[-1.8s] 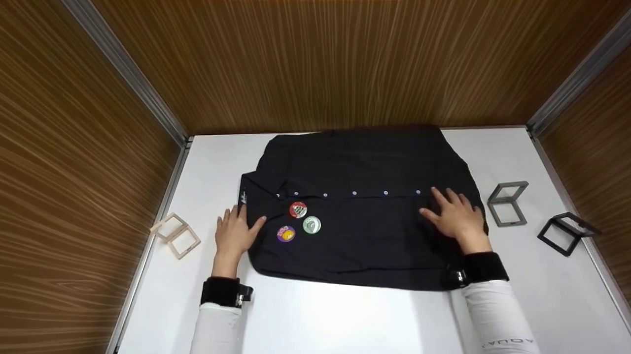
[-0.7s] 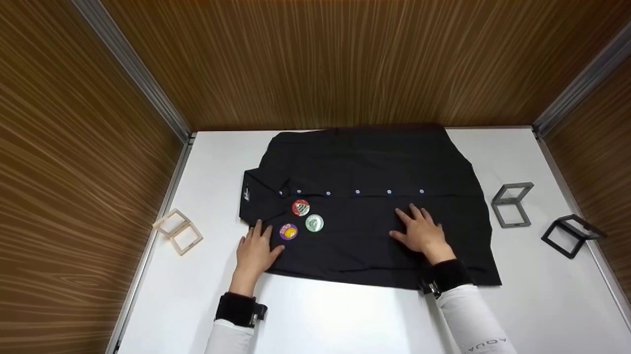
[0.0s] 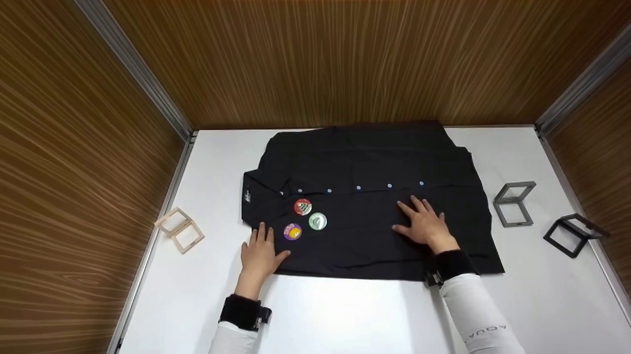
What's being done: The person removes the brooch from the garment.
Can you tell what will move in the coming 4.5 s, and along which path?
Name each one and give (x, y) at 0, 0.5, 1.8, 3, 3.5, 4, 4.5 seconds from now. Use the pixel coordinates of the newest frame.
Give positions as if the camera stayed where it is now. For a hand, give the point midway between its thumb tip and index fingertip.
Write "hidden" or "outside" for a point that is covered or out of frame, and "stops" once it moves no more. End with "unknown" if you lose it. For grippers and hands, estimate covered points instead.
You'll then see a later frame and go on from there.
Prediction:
left hand: (286, 238) (291, 233) (305, 224) (293, 217) (292, 221) (290, 224) (288, 227)
right hand: (401, 212) (403, 209) (355, 225) (316, 232) (307, 235) (303, 235) (298, 240)

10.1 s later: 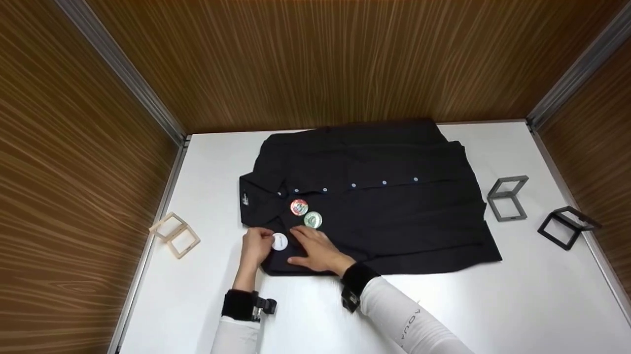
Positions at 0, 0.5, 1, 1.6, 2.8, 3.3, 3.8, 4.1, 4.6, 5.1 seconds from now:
purple and yellow round brooch: (279, 241) (277, 234) (289, 225) (308, 218) (316, 219) stops
left hand: (279, 233) (276, 226) (288, 217) (306, 212) (315, 212) stops
right hand: (295, 241) (297, 238) (309, 219) (318, 213) (325, 213) stops

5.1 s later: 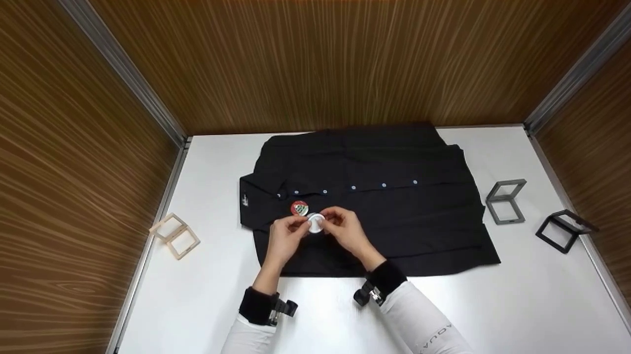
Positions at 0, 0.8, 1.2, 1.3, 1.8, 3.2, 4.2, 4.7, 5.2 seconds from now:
purple and yellow round brooch: (315, 223) (293, 225) (271, 227) (266, 228) (222, 230) (182, 238) (184, 239) stops
left hand: (315, 218) (294, 221) (273, 224) (268, 224) (224, 229) (192, 236) (193, 238) (166, 219) (183, 212)
right hand: (325, 216) (332, 222) (345, 220) (348, 220) (345, 222) (319, 232) stops

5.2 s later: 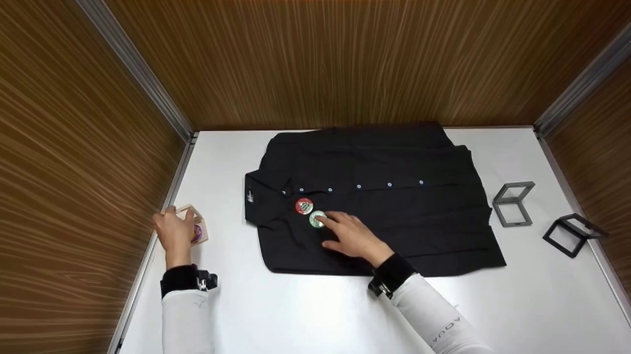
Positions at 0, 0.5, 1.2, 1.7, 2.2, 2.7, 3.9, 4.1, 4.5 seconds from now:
left hand: (189, 207) (196, 211) (200, 230) (199, 231) (200, 233) (200, 232) (296, 224) (305, 226) (304, 229)
right hand: (324, 228) (324, 229) (325, 230) (325, 231) (325, 231) (327, 231) (350, 225) (356, 225) (360, 225)

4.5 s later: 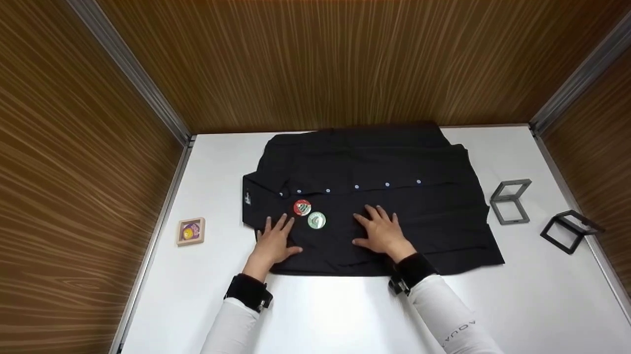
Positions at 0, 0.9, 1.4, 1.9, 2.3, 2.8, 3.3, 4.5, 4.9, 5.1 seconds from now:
green and white round brooch: (317, 220) (317, 220) (317, 220) (317, 220) (311, 220) (312, 219) (311, 215) (303, 210) (303, 218) (302, 219)
left hand: (303, 230) (294, 231) (300, 223) (314, 219) (317, 220) (317, 220) (316, 216) (310, 209) stops

